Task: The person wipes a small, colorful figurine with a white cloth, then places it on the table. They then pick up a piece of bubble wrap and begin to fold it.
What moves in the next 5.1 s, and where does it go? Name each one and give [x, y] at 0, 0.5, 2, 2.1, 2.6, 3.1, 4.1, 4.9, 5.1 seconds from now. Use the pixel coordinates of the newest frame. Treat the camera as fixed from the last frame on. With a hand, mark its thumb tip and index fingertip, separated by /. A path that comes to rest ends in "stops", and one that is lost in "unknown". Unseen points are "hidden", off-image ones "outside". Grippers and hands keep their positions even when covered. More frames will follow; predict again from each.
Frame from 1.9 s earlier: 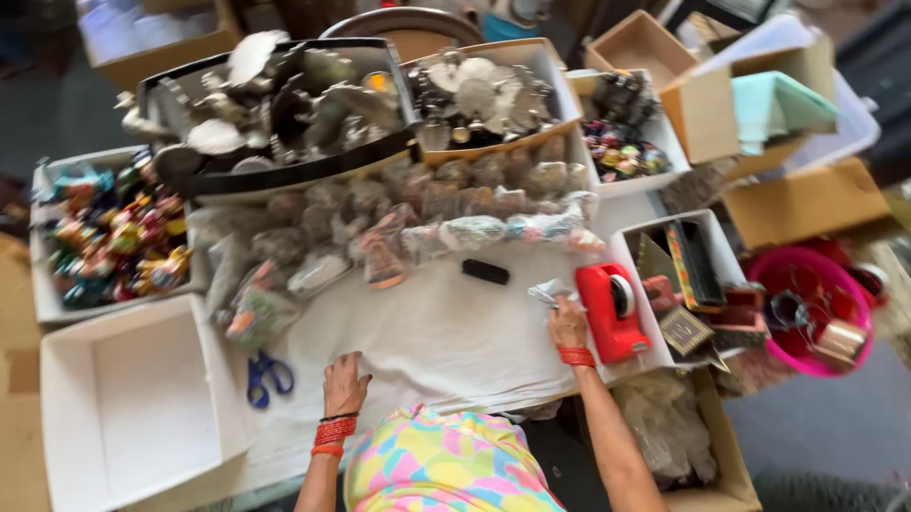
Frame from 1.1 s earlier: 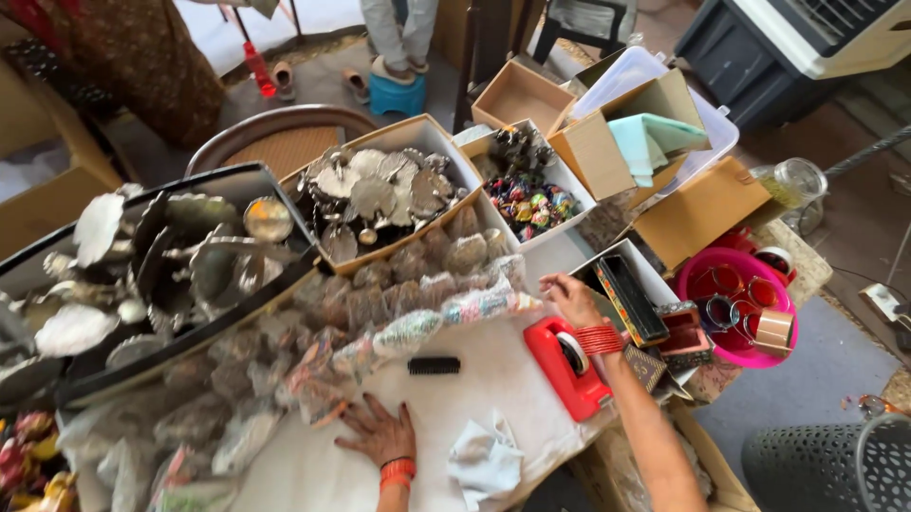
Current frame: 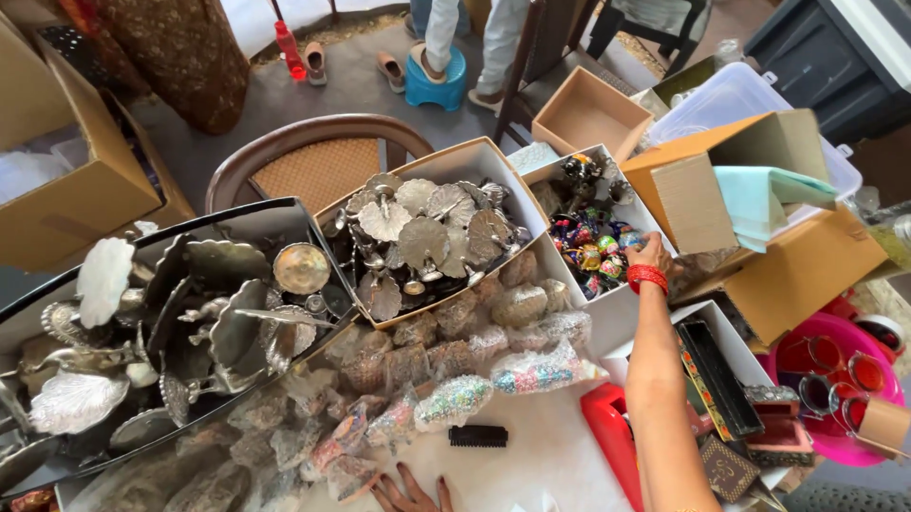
small colorful painted figurine: [629, 242] [623, 229] [518, 313] [488, 357] outside outside outside hidden hidden
white wiping cloth: [532, 505] [532, 505] [532, 505] [532, 505] [532, 505] [532, 505] [518, 499] outside outside
left hand: [441, 475]/[399, 464] [434, 475]/[394, 464] [424, 472]/[381, 461] [417, 473]/[370, 463] outside outside outside outside outside
right hand: [627, 249]/[648, 238] [638, 236]/[636, 230] [536, 335]/[519, 322] [514, 373]/[494, 362] outside outside/[518, 511] outside/[533, 508] outside outside

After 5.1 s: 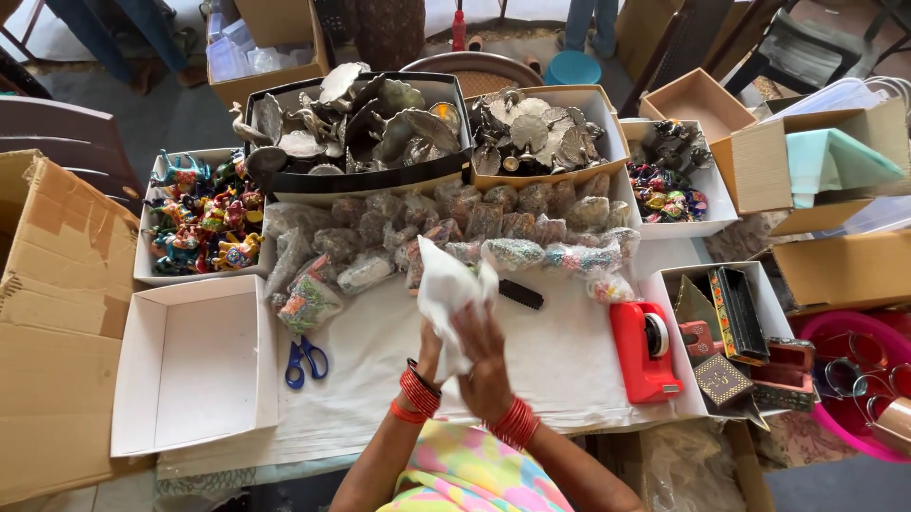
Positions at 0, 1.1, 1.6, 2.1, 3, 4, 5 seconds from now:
white wiping cloth: [451, 296] [441, 298] [451, 299] [457, 295] [456, 307] [454, 314] [465, 314]
left hand: [438, 308]/[457, 295] [433, 293]/[435, 279] [430, 289]/[441, 282] [457, 293]/[467, 282] [406, 279]/[470, 281] [424, 290]/[465, 298] [427, 293]/[465, 304]
right hand: [468, 338]/[477, 299] [445, 354]/[448, 311] [443, 341]/[454, 299] [471, 303]/[476, 270] [460, 354]/[457, 308] [461, 321]/[466, 296] [470, 312]/[474, 282]

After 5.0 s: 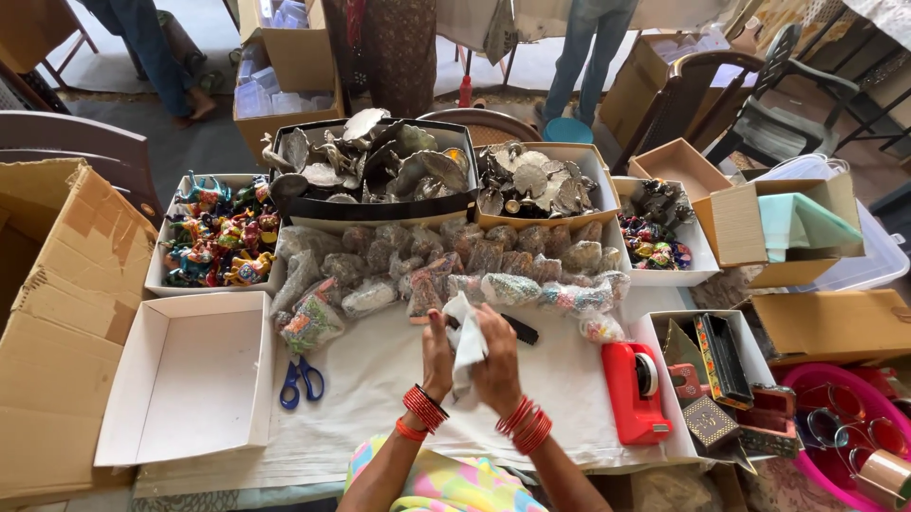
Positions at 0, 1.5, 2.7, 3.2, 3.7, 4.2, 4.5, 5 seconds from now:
small colorful painted figurine: hidden [461, 335] [455, 331] [457, 332] [476, 322] [477, 321] [460, 313] [456, 310]
white wiping cloth: [464, 341] [474, 325] [458, 329] [463, 318] [475, 303] [462, 313] [464, 308] [459, 314]
left hand: [432, 316]/[466, 330] [448, 314]/[450, 323] [448, 313]/[450, 322] [464, 325]/[455, 320] [476, 327]/[475, 306] [480, 329]/[473, 303] [467, 318]/[458, 295] [461, 314]/[454, 294]
right hand: [470, 338]/[475, 310] [477, 330]/[480, 306] [468, 369]/[468, 326] [477, 340]/[470, 320] [491, 319]/[490, 295] [494, 318]/[475, 315] [477, 357]/[486, 329] [462, 353]/[479, 319]

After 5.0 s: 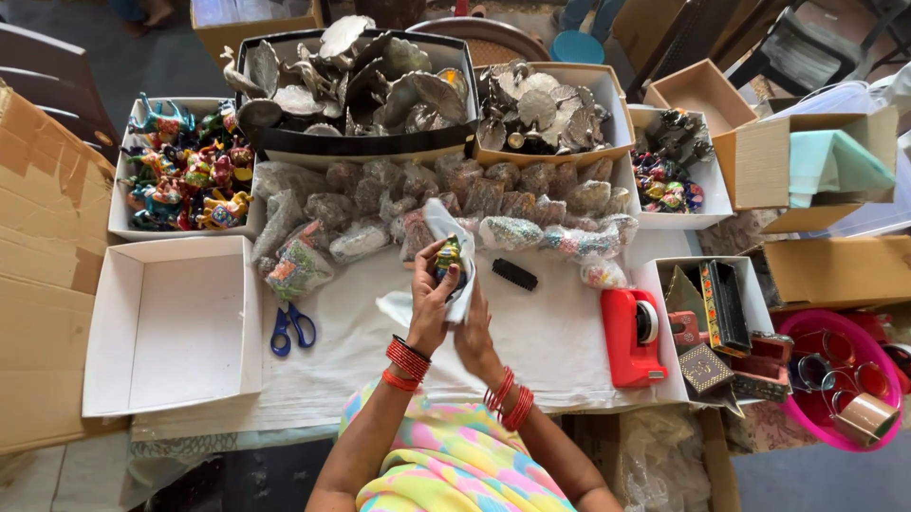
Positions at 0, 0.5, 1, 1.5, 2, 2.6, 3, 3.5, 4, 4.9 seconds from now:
small colorful painted figurine: [447, 260] [447, 270] [443, 304] [429, 306] [428, 311] [427, 317] [434, 304] stops
white wiping cloth: [450, 263] [455, 281] [464, 296] [448, 288] [437, 289] [445, 296] [444, 333] [467, 312] [452, 291] [457, 297]
left hand: [453, 266]/[444, 242] [445, 266]/[444, 254] [449, 298]/[445, 291] [428, 316]/[426, 291] [420, 319]/[424, 295] [417, 320]/[427, 296] [426, 318]/[425, 295] [430, 319]/[424, 283] [431, 316]/[434, 306] [429, 316]/[432, 304]
right hand: [453, 304]/[471, 269] [459, 315]/[473, 274] [480, 331]/[471, 295] [456, 314]/[435, 281] [442, 315]/[419, 292] [447, 320]/[427, 291] [458, 340]/[444, 310] [490, 314]/[485, 285] [455, 319]/[439, 291] [465, 335]/[447, 300]

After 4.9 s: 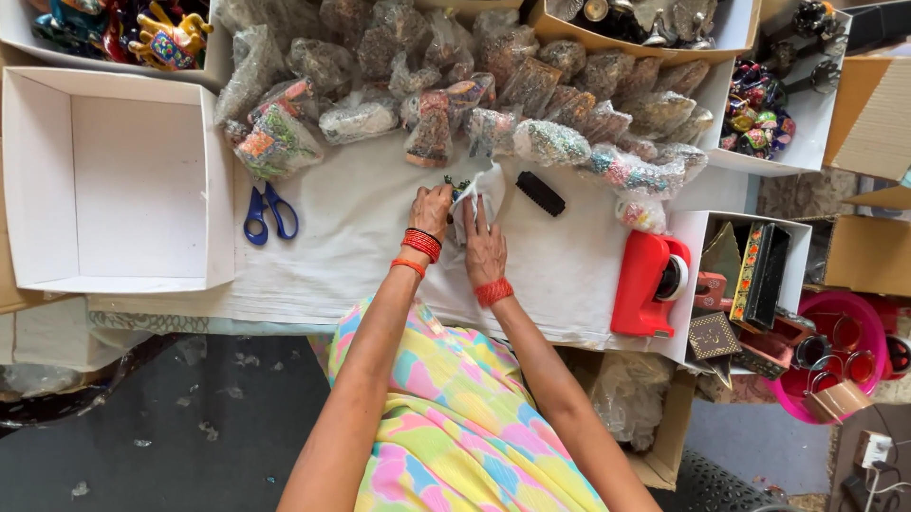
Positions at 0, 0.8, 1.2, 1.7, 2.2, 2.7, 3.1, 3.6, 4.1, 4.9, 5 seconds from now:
small colorful painted figurine: [455, 196] [453, 200] [449, 194] [446, 191] [452, 198] [468, 202] [462, 220] [454, 223] [454, 219] [453, 213] [451, 212]
white wiping cloth: [481, 196] [474, 189] [478, 204] [481, 196] [475, 182] [500, 254] [494, 228] [472, 209] [478, 211] [480, 202] [480, 202]
left hand: [441, 209]/[448, 196] [443, 212]/[446, 196] [438, 210]/[446, 195] [440, 215]/[448, 198] [443, 214]/[446, 196] [466, 216]/[453, 199] [454, 198]/[451, 212] [444, 231]/[448, 200] [435, 221]/[441, 195] [436, 205]/[433, 189] [435, 203]/[431, 194]
right hand: [481, 242]/[469, 199] [483, 210]/[459, 171] [483, 251]/[470, 202] [478, 243]/[474, 194] [479, 208]/[468, 168] [527, 271]/[527, 237] [519, 244]/[524, 205] [478, 217]/[468, 181] [472, 245]/[461, 210] [475, 229]/[467, 183] [472, 227]/[464, 186]

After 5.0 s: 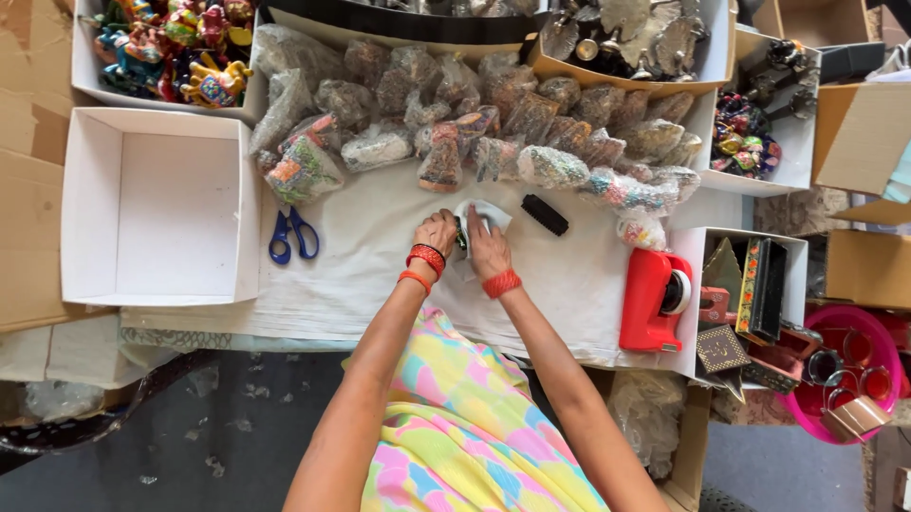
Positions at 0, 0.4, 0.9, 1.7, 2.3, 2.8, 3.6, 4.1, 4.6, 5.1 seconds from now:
small colorful painted figurine: [458, 235] [462, 227] hidden hidden [462, 229] [455, 228] [439, 215] [439, 209] [448, 210] [455, 220]
white wiping cloth: [485, 222] [486, 232] [477, 203] [482, 214] [482, 189] [474, 179] [479, 208] [475, 194] [479, 185] [478, 193]
left hand: [444, 226]/[440, 217] [445, 225]/[440, 215] [455, 234]/[452, 207] [444, 223]/[447, 221] [442, 228]/[442, 221] [449, 218]/[445, 207] [437, 214]/[438, 204] [437, 211]/[439, 204] [443, 208]/[439, 200] [443, 201]/[444, 195]
right hand: [479, 246]/[470, 208] [485, 273]/[465, 242] [479, 233]/[483, 206] [476, 246]/[463, 218] [471, 205]/[475, 196] [454, 198]/[450, 184] [472, 233]/[456, 216] [464, 225]/[446, 199] [471, 214]/[452, 184] [475, 224]/[457, 195]

